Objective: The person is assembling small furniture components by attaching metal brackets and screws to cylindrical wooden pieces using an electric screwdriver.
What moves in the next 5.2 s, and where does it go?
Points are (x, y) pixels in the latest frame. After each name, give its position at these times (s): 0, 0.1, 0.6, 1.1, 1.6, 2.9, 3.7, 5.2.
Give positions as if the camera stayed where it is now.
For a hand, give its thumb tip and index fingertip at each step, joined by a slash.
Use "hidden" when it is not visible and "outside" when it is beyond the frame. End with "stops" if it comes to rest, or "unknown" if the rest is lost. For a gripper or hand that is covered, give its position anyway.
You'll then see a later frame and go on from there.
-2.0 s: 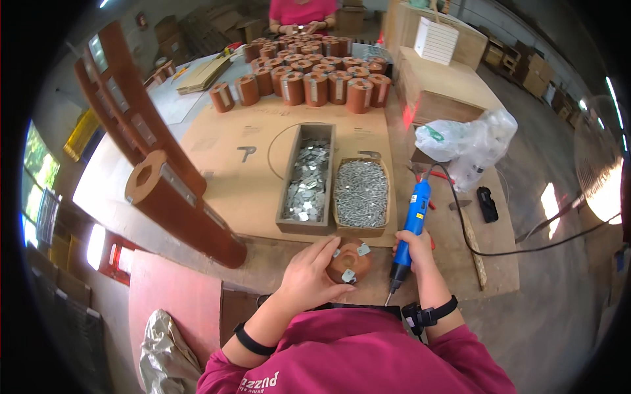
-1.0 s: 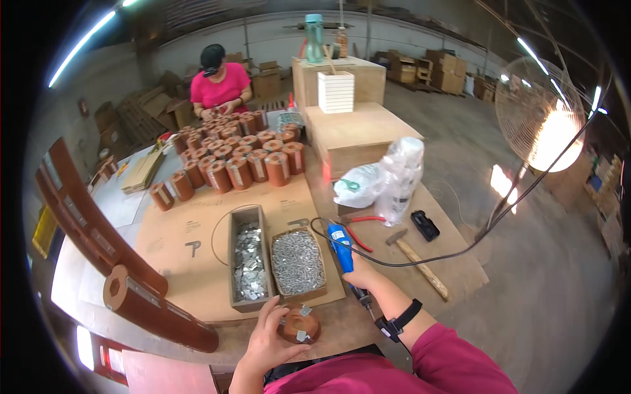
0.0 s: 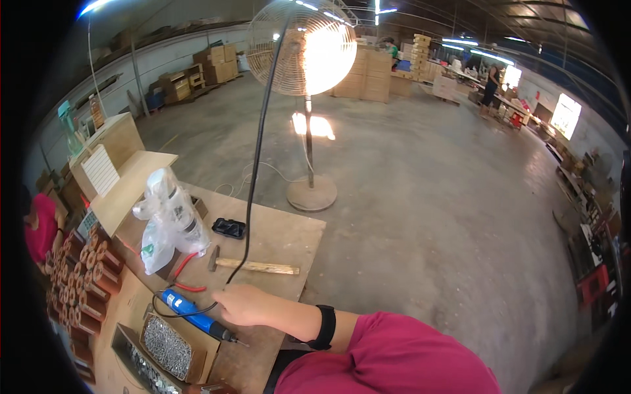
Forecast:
red-handled manual screwdriver: (219, 298) (208, 301) (173, 337) (196, 391) outside outside outside outside
left hand: outside outside outside outside (239, 393)/outside outside stops
right hand: (226, 313)/(225, 305) (210, 313)/(212, 302) (161, 350)/(162, 345) (172, 351)/(191, 368) (172, 370)/(191, 383) outside outside (178, 381)/(191, 390)

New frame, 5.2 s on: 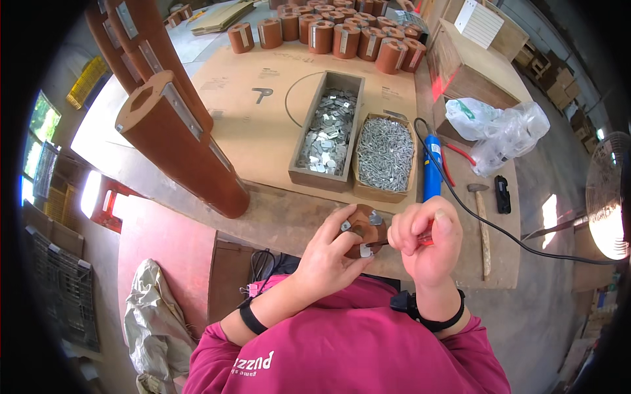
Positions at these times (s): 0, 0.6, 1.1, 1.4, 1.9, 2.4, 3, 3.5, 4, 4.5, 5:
red-handled manual screwdriver: (404, 240) (398, 235) (399, 227) (451, 235) (460, 252) (450, 240) (441, 241) (442, 239) (442, 238) (443, 237) (449, 230)
brown wooden cylinder with brackets: (363, 231) (358, 233) (356, 233) (357, 233) (355, 233) (348, 234) (320, 36) (275, 50) (292, 36) (322, 35) (322, 35)
left hand: (364, 258)/(360, 239) (365, 258)/(357, 241) (363, 262)/(349, 214) (357, 264)/(342, 207) (352, 264)/(339, 221) (356, 259)/(328, 234) (338, 52)/(302, 42) (289, 55)/(264, 55) (306, 43)/(280, 42) (396, 44)/outside (158, 136)/(88, 141)
right hand: (433, 216)/(420, 231) (387, 216)/(385, 240) (409, 226)/(405, 243) (500, 227)/(480, 237) (486, 234)/(476, 245) (476, 229)/(471, 236) (464, 230)/(462, 236) (466, 232)/(464, 238) (471, 235)/(471, 232) (468, 227)/(459, 220) unknown

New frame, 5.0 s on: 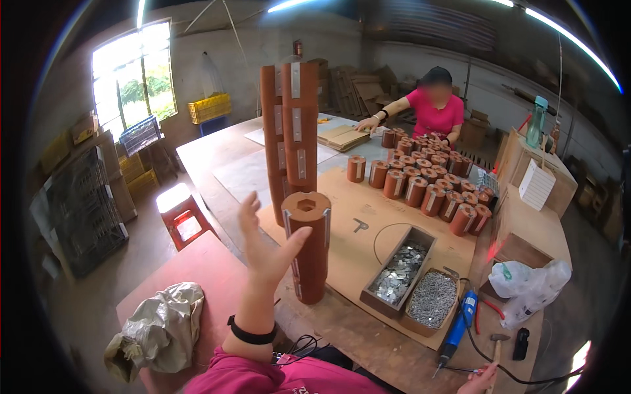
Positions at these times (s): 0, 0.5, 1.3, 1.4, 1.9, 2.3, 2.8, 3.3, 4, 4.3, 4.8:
blue electric screwdriver: (457, 329) (457, 329) (460, 326) (463, 328) (465, 330) (467, 344) (455, 351) stops
brown wooden cylinder with metal strips: (308, 225) (299, 225) (382, 347) (385, 349) (388, 350) (396, 345) stops
left hand: (303, 229)/(253, 196) (324, 250)/(285, 207) (375, 368)/(370, 326) (372, 370)/(377, 328) (374, 363)/(391, 334) (383, 363)/(386, 330) (381, 363)/(386, 332) (366, 355)/(379, 328) (390, 283)/(392, 276) (387, 282)/(388, 277) (400, 289)/(400, 285)

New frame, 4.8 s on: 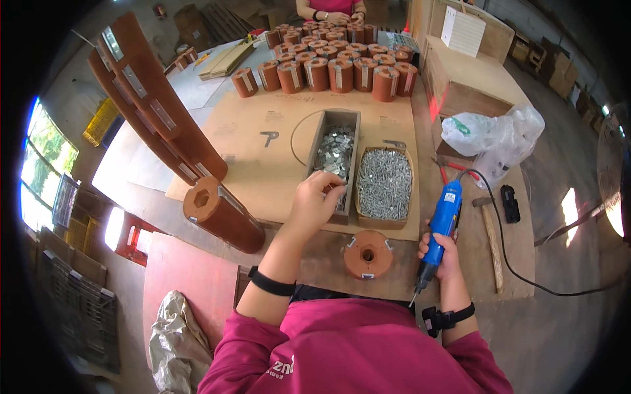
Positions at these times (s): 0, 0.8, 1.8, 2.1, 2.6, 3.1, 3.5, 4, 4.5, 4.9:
blue electric screwdriver: (441, 233) (441, 233) (440, 234) (440, 234) (441, 235) (441, 234) (441, 234) (441, 233) (493, 207) (534, 220)
small metal bracket: (342, 185) (363, 261) (367, 272) stops
left hand: (340, 189)/(338, 185) (354, 263)/(361, 258) (367, 278)/(373, 274) (365, 278)/(369, 267) (364, 286)/(364, 268) (366, 284)/(367, 264) (365, 284)/(367, 265) (374, 209)/(375, 191) (377, 199)/(375, 190) (380, 197)/(375, 188)

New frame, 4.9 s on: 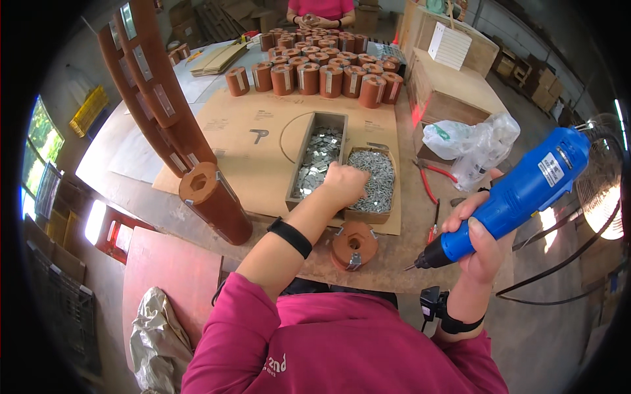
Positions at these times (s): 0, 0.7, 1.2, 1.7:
right hand: (469, 223)/(493, 167) (476, 236)/(497, 180) (468, 232)/(488, 181) (469, 228)/(487, 179)

